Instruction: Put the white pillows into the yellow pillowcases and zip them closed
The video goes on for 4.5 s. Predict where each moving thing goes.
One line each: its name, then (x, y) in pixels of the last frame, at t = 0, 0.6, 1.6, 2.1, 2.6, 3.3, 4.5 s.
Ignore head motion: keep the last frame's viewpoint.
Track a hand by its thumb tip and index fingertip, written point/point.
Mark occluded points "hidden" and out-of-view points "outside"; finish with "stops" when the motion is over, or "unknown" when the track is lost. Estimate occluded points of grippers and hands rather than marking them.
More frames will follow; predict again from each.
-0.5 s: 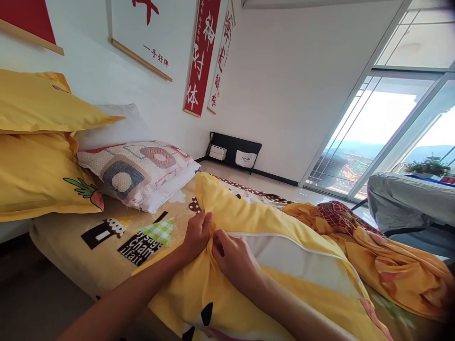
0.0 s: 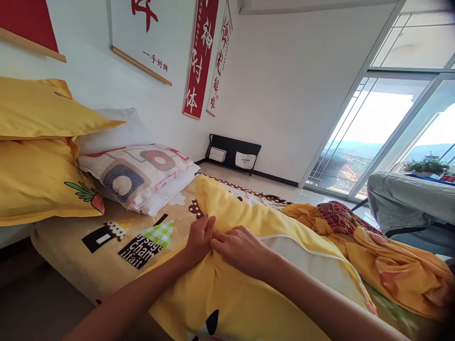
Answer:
yellow pillowcase with white pillow: (259, 279) (256, 280) (259, 281) (255, 276) (251, 280) (247, 283) (251, 280)
left hand: (213, 217)/(208, 232) (213, 216)/(207, 232) (214, 217)/(208, 232) (211, 207)/(205, 221) (216, 227)/(220, 222) (213, 224)/(209, 229) (210, 216)/(204, 222)
right hand: (222, 246)/(222, 251) (224, 244)/(221, 248) (223, 243)/(222, 247) (228, 226)/(228, 230) (227, 220)/(228, 228) (212, 222)/(216, 228) (211, 223)/(215, 229)

